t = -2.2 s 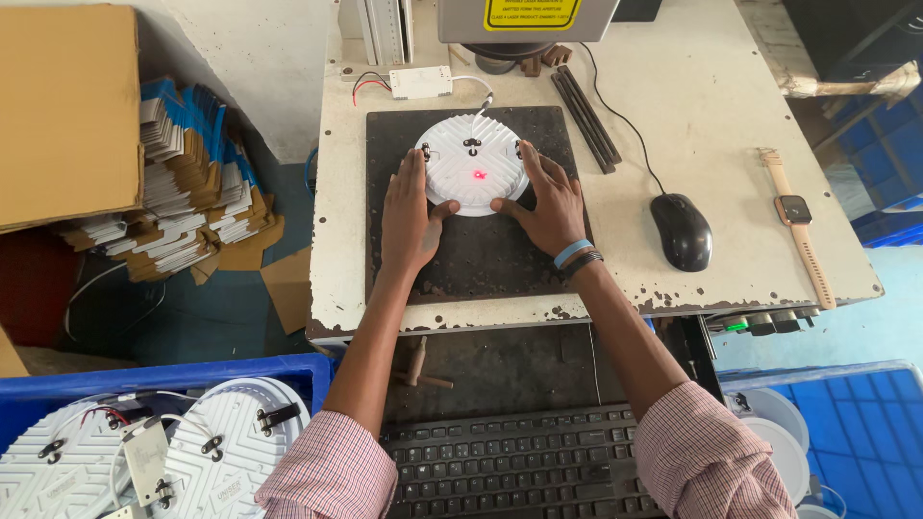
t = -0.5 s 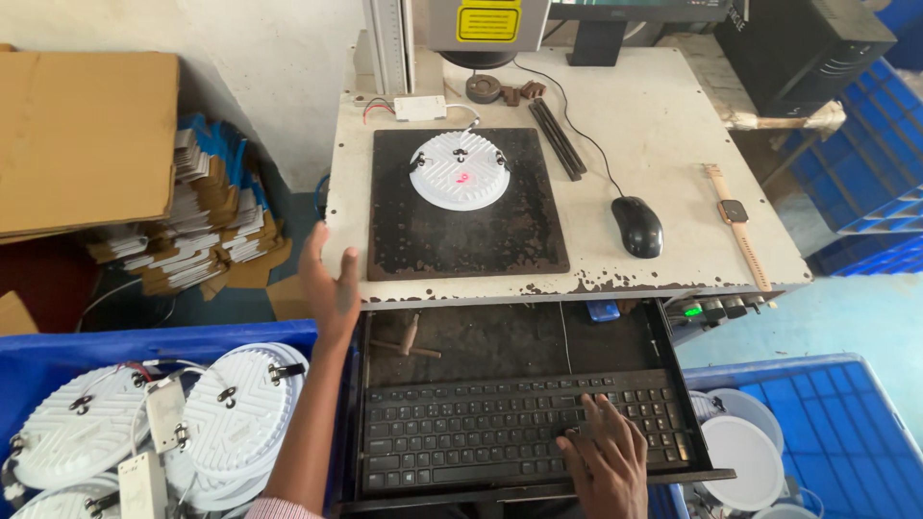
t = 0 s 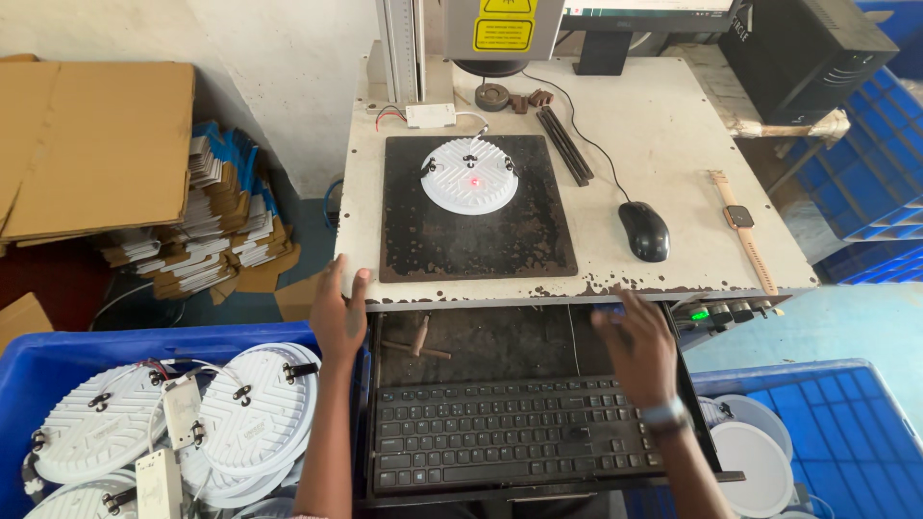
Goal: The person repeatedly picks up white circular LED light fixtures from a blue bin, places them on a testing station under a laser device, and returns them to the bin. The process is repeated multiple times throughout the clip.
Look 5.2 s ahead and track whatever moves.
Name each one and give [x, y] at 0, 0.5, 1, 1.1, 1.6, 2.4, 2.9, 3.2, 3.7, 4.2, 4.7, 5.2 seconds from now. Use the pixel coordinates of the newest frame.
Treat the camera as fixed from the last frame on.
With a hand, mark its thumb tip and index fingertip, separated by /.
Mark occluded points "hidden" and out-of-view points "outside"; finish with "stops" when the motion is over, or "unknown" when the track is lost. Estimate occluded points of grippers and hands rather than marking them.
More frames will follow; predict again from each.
white round LED light fixture with driver: [469, 174] [469, 174] [469, 174] [469, 174] [469, 174] [469, 174] [469, 174] [469, 174] [469, 174] [469, 175] [458, 252] [405, 266]
left hand: [365, 272]/[340, 257] [366, 278]/[345, 263] [367, 279]/[344, 263] [367, 279]/[344, 262] [368, 279]/[344, 263] [368, 279]/[344, 263] [370, 281]/[346, 264] [368, 281]/[344, 263] [368, 280]/[344, 263] [502, 232]/[489, 194] [475, 304]/[479, 261] [409, 312]/[377, 292]
right hand: [597, 319]/[609, 318] [570, 273]/[581, 263] stops

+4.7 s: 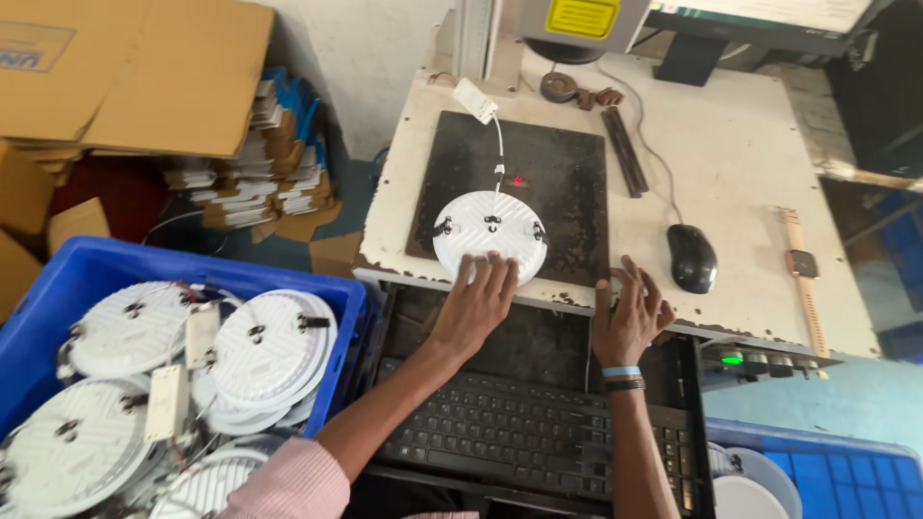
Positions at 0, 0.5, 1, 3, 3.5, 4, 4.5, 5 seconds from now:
white round LED light fixture with driver: [490, 239] [435, 242] outside hidden hidden hidden [133, 293] [133, 293]
white round LED light fixture with driver: [747, 500] hidden hidden outside outside outside [577, 239] [512, 200]
left hand: [496, 295]/[510, 253] [429, 289]/[401, 262] outside unknown
right hand: [601, 283]/[614, 272] [623, 274]/[639, 254] [632, 279]/[637, 268] outside outside outside [590, 277]/[593, 267] [530, 250]/[539, 221]

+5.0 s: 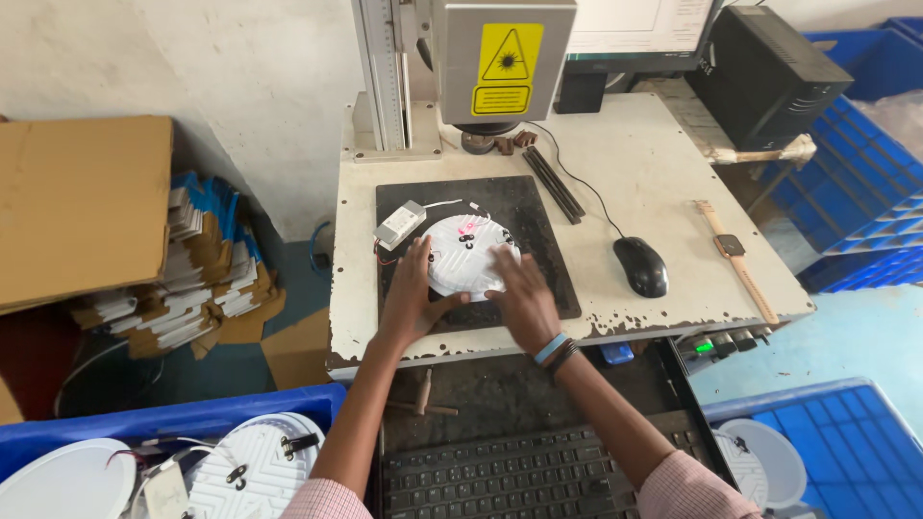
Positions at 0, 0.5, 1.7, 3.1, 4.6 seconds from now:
white round LED light fixture with driver: [469, 257] [464, 225] stops
left hand: [475, 301]/[421, 236] [453, 258]/[413, 213] [455, 258]/[416, 213] [455, 259]/[407, 214] [367, 346]/[351, 327]
right hand: [493, 294]/[494, 264] [475, 266]/[509, 212] [477, 264]/[510, 214] [584, 514]/[596, 485] [560, 299]/[569, 282]

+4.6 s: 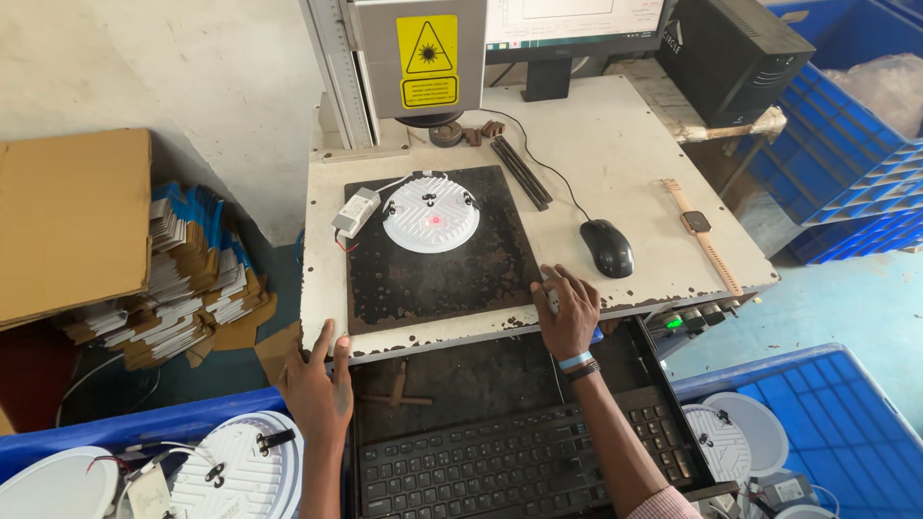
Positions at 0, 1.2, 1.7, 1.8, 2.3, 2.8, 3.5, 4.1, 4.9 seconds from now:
white round LED light fixture with driver: [431, 213] [431, 213] [431, 213] [431, 213] [431, 213] [431, 213] [431, 213] [426, 266] outside
left hand: [348, 343]/[333, 325] [372, 349]/[350, 331] [370, 348]/[349, 331] [371, 348]/[349, 331] [371, 348]/[351, 330] [371, 348]/[351, 331] [376, 318]/[368, 302] [475, 326]/[445, 280] outside
right hand: [535, 285]/[543, 268] [536, 286]/[550, 268] [537, 286]/[551, 269] [537, 285]/[550, 269] [538, 286]/[550, 269] [538, 286]/[550, 269] [537, 285]/[546, 267] [534, 284]/[539, 266] [568, 270]/[563, 259]

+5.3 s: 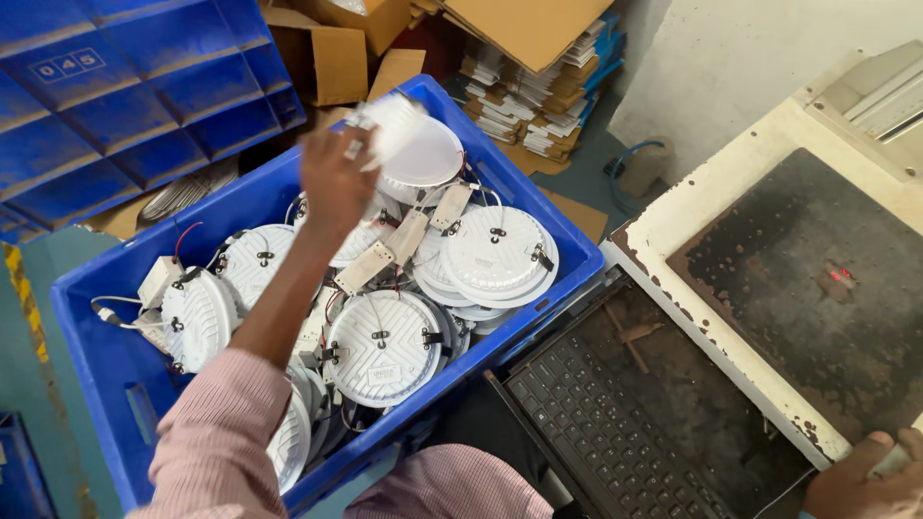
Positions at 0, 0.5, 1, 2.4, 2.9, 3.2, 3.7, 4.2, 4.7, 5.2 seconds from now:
white round LED light fixture with driver: [378, 133] [409, 144] [419, 149] stops
white round LED light fixture with driver: hidden hidden hidden outside outside outside outside [817, 331] [814, 275] [828, 259]
left hand: [376, 163]/[377, 134] [414, 189]/[407, 145] [535, 241]/[537, 230] unknown
right hand: [873, 460]/[886, 447] [867, 461]/[877, 448] [841, 429]/[873, 427] outside outside outside outside [783, 363]/[808, 356] [775, 323]/[873, 305] [789, 303]/[887, 291]

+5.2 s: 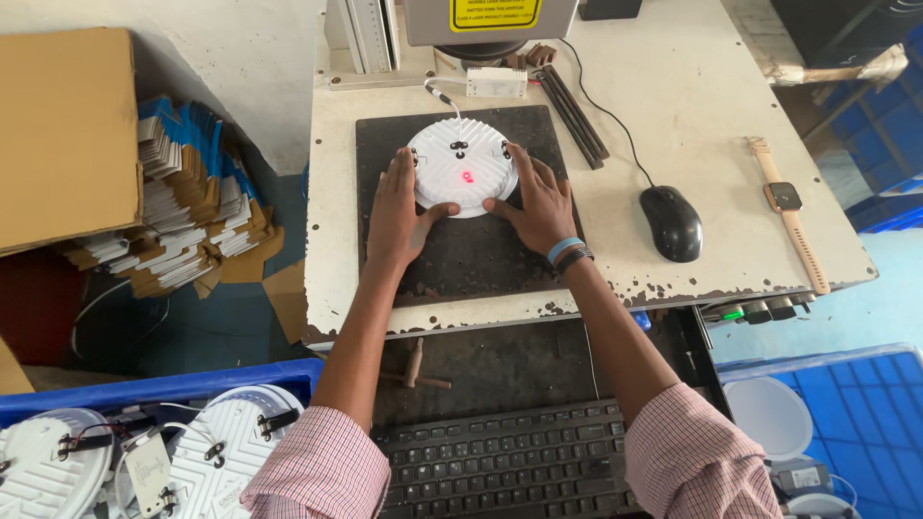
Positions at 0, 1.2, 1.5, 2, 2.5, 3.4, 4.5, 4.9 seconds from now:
left hand: [462, 212]/[403, 148] [465, 211]/[407, 149] [464, 212]/[407, 149] [462, 211]/[406, 149] [461, 210]/[405, 148] [467, 208]/[405, 145] [282, 315]/[260, 290] [292, 303]/[245, 285]
right hand: [482, 206]/[511, 144] [486, 204]/[517, 143] [485, 205]/[516, 142] [484, 205]/[514, 142] [483, 205]/[513, 142] [508, 219]/[538, 161] [594, 452]/[617, 412] [587, 255]/[600, 233]

